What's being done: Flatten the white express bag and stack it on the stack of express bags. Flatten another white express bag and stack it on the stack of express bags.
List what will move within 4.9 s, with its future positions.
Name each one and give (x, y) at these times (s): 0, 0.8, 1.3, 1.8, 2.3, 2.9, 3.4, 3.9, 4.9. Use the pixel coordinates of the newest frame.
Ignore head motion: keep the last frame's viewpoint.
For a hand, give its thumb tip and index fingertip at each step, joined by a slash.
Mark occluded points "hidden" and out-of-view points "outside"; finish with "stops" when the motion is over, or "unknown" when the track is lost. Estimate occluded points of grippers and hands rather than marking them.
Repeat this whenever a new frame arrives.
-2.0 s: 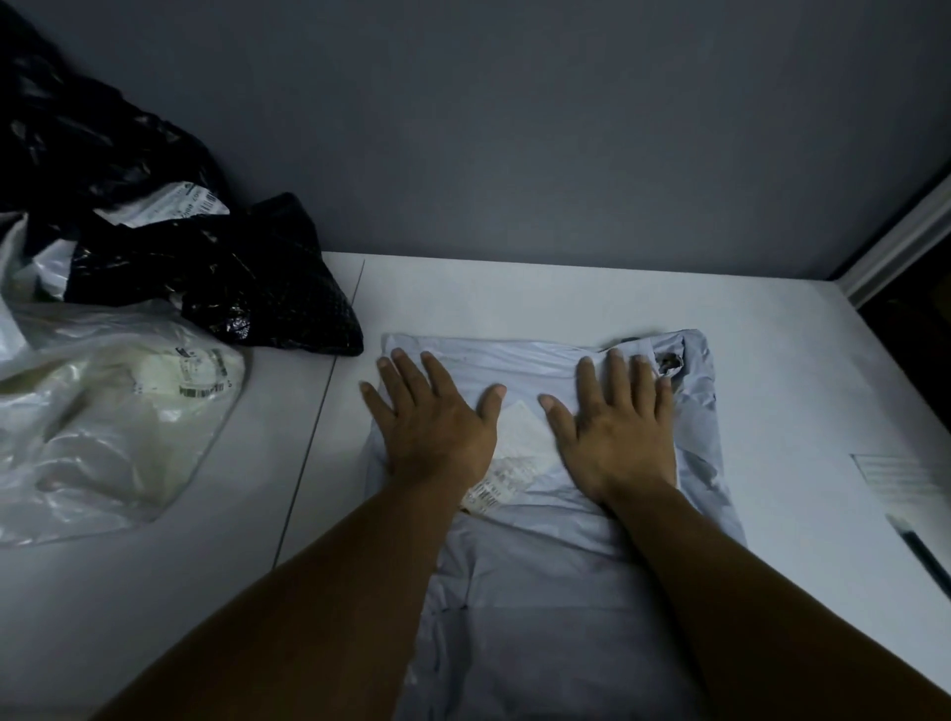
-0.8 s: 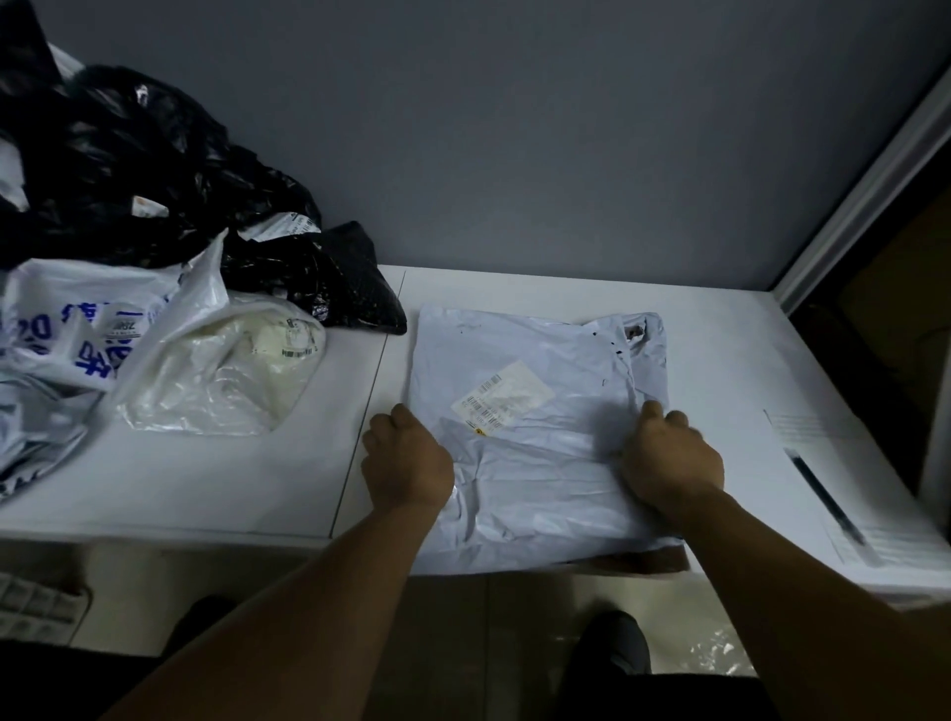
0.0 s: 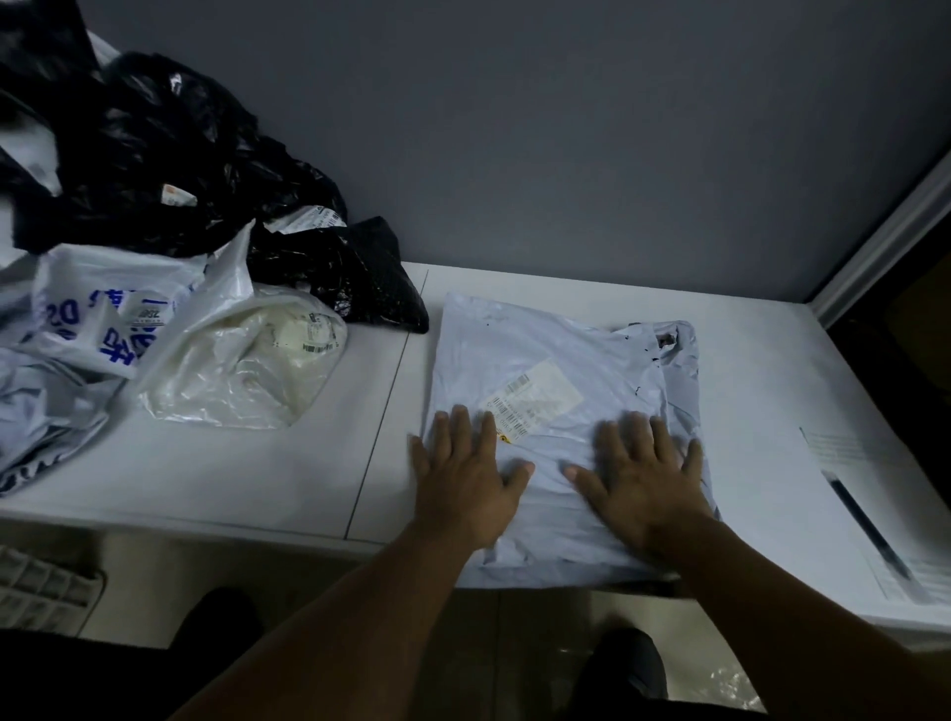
white express bag with torn corner: (565, 437) (526, 419) stops
white express bag with yellow-marked label: (48, 412) (48, 412) (48, 412) (55, 393) (73, 351) (337, 333) (424, 339) (454, 360) (482, 376)
left hand: (527, 459)/(484, 407) (225, 393)/(198, 344) (18, 455)/outside outside outside (60, 314)/(94, 338) (328, 310)/(350, 313) (378, 325)/(388, 326) (296, 294)/(306, 321)
right hand: (571, 464)/(605, 417) (325, 382)/(389, 340) (58, 413)/(122, 394) (50, 424)/(69, 429) (28, 324)/(0, 328) (392, 217)/(356, 214) (465, 246)/(510, 255) (426, 343)/(420, 356) (634, 288)/(633, 350)

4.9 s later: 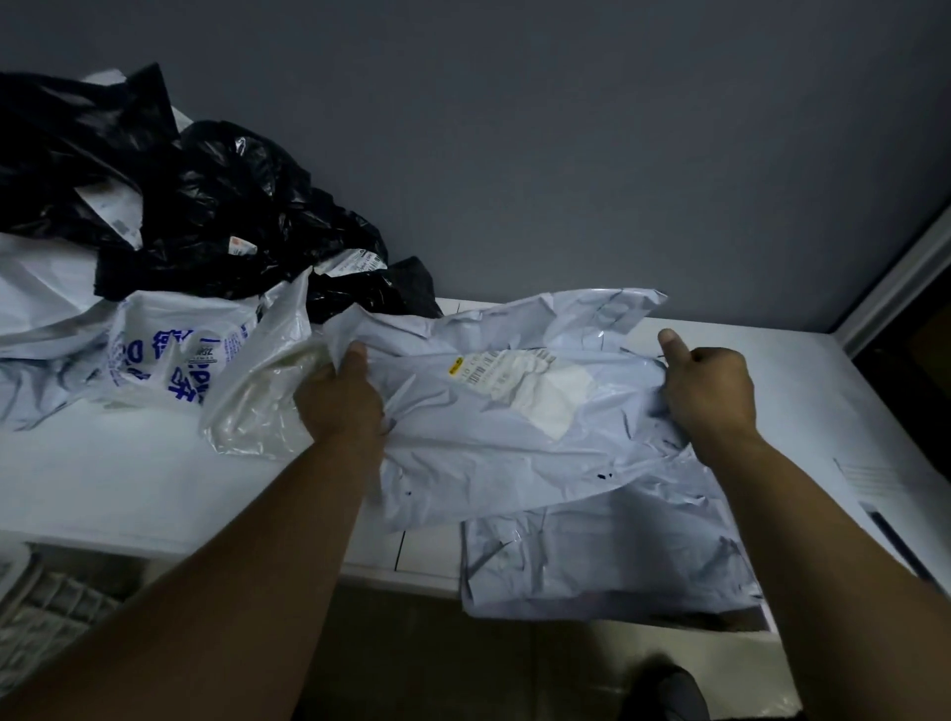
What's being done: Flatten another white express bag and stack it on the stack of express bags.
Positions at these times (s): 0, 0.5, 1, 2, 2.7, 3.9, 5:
white express bag with yellow-marked label: (517, 409) (527, 412) (531, 454) (563, 443) (551, 463) (558, 464) (610, 439)
left hand: (358, 338)/(363, 361) (352, 314)/(365, 337) (391, 318)/(411, 341) (396, 380)/(390, 370) (418, 341)/(429, 329) (417, 344)/(418, 340) (462, 386)/(468, 400)
right hand: (672, 330)/(673, 388) (651, 362)/(657, 401) (589, 403)/(600, 408) (735, 345)/(733, 370) (659, 342)/(679, 333) (618, 315)/(625, 340) (736, 372)/(735, 392)

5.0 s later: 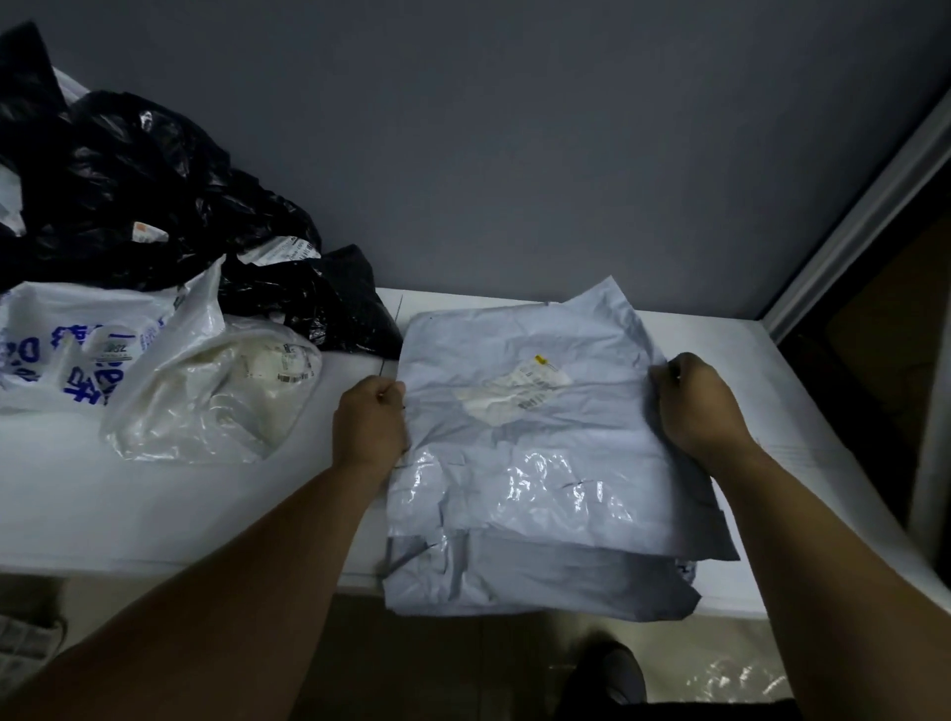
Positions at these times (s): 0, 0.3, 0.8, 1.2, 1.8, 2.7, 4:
white express bag with yellow-marked label: (538, 431) (537, 470) (534, 491) (541, 486) (536, 479) (541, 466) (531, 481)
left hand: (394, 381)/(402, 395) (398, 408)/(396, 435) (410, 448)/(409, 441) (414, 439)/(416, 415) (407, 458)/(410, 433) (487, 381)/(468, 358) (448, 405)/(407, 375)
right hand: (661, 361)/(662, 380) (659, 418)/(663, 435) (635, 455)/(652, 469) (646, 459)/(655, 466) (635, 435)/(647, 444) (498, 384)/(511, 358) (591, 412)/(622, 390)

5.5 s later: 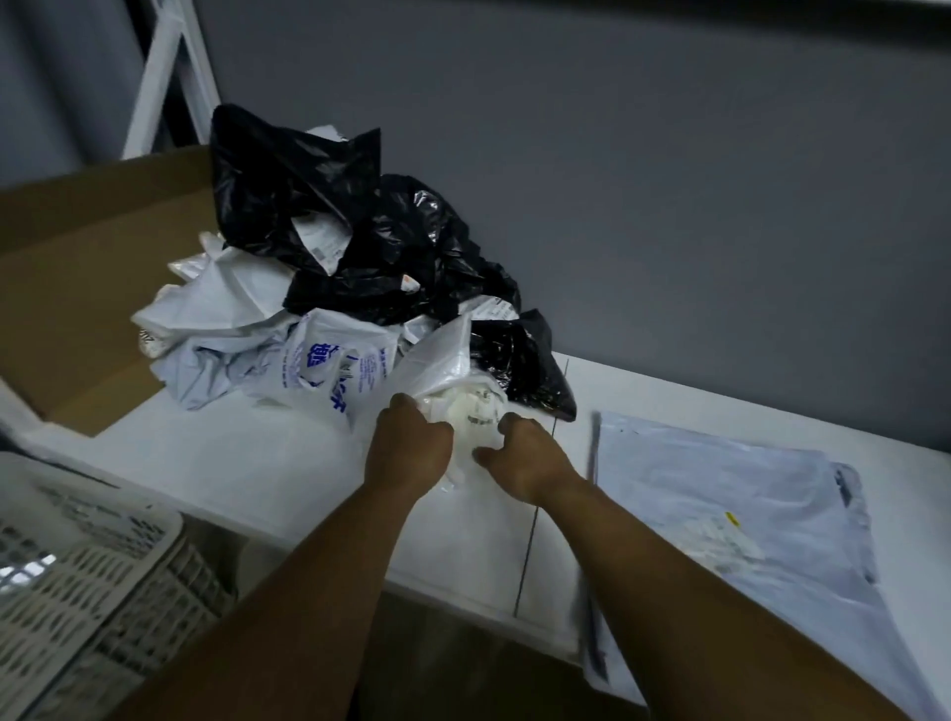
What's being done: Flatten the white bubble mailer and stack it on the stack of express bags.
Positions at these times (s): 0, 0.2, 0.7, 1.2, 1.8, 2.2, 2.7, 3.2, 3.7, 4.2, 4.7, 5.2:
white bubble mailer: (450, 394) (433, 390) (428, 388) (491, 397) (566, 395) (559, 397) (584, 392) (625, 306) (582, 357) (572, 359) (561, 373) (676, 467)
left hand: (441, 426)/(417, 407) (381, 423)/(390, 419) (379, 410)/(382, 415) (428, 374)/(445, 392) (528, 358)/(523, 375) (470, 353)/(443, 388) (483, 366)/(481, 379) (509, 329)/(452, 359) (548, 299)/(574, 315) (496, 346)/(509, 336) (510, 357)/(524, 365) (590, 407)/(581, 398)
right hand: (480, 449)/(503, 428) (421, 430)/(452, 430) (430, 405)/(431, 424) (521, 398)/(516, 413) (607, 378)/(589, 400) (730, 394)/(711, 385) (644, 405)/(633, 390) (678, 392)/(656, 385) (669, 393)/(638, 385) (779, 416)/(748, 378) (719, 390)/(722, 388) (789, 468)/(799, 474)

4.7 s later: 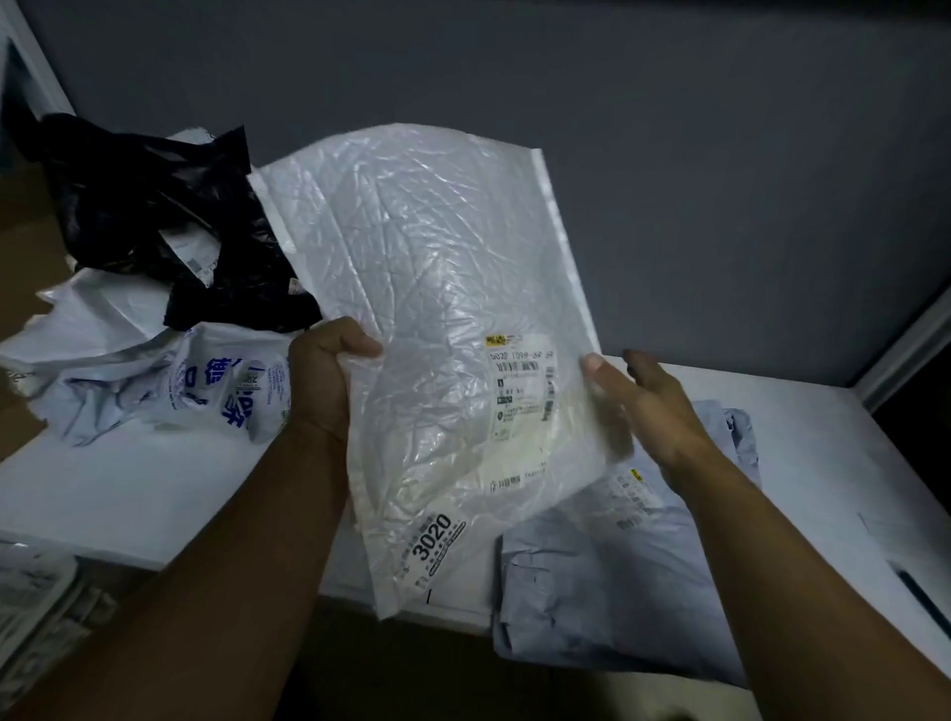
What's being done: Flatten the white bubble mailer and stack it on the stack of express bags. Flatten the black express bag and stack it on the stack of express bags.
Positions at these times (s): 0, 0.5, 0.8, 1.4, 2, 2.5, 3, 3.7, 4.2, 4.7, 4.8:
white bubble mailer: (446, 357) (579, 435) (633, 498) (644, 525) (641, 525) (622, 525) (618, 527) (627, 529) (630, 526) (637, 522) (597, 499)
left hand: (374, 347)/(370, 354) (480, 388)/(475, 380) (523, 445)/(511, 444) (521, 486)/(514, 468) (561, 451)/(549, 406) (603, 454)/(589, 417) (608, 458)/(584, 425) (589, 455)/(565, 419) (573, 490)/(548, 446) (541, 460)/(521, 411) (499, 438)/(479, 382)
right hand: (588, 356)/(605, 353) (668, 421)/(681, 426) (720, 510)/(741, 511) (762, 546)/(780, 557) (697, 437)/(714, 413) (625, 454)/(639, 423) (620, 459)/(636, 428) (619, 456)/(643, 424) (605, 496)/(638, 457) (584, 470)/(619, 430) (546, 441)/(581, 400)

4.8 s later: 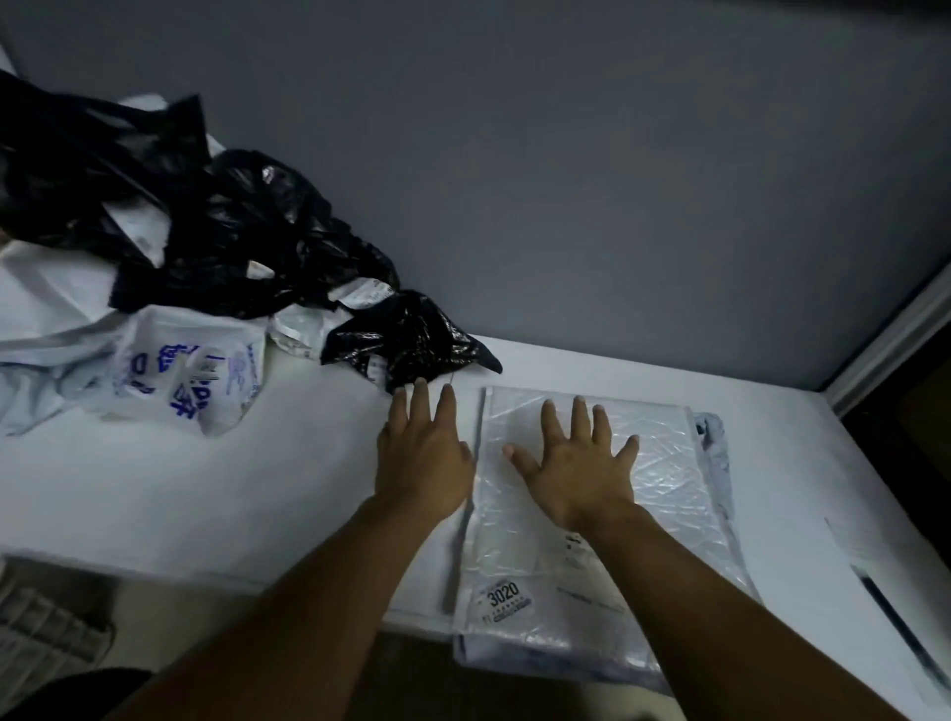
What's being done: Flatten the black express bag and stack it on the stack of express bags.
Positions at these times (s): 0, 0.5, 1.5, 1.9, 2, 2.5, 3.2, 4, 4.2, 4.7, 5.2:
black express bag: (101, 171) (101, 171) (94, 161) (185, 176) (243, 224) (371, 354) (441, 385) (453, 419) (447, 427) (504, 383) (481, 356)
left hand: (459, 434)/(440, 374) (337, 403)/(322, 371) (183, 325)/(170, 299) (148, 286)/(163, 298) (108, 305)/(166, 310) (306, 336)/(320, 339) (323, 386)/(329, 383) (334, 311)/(348, 323) (314, 311)/(330, 326) (364, 353)/(376, 382) (343, 306)/(340, 338)
right hand: (509, 438)/(547, 396) (374, 402)/(388, 379) (143, 238)/(149, 197) (252, 153)/(254, 121) (339, 203)/(313, 172) (443, 325)/(432, 322) (566, 339)/(566, 334) (537, 355)/(524, 360) (561, 333)/(537, 351) (622, 322)/(602, 343) (598, 365)/(585, 358)

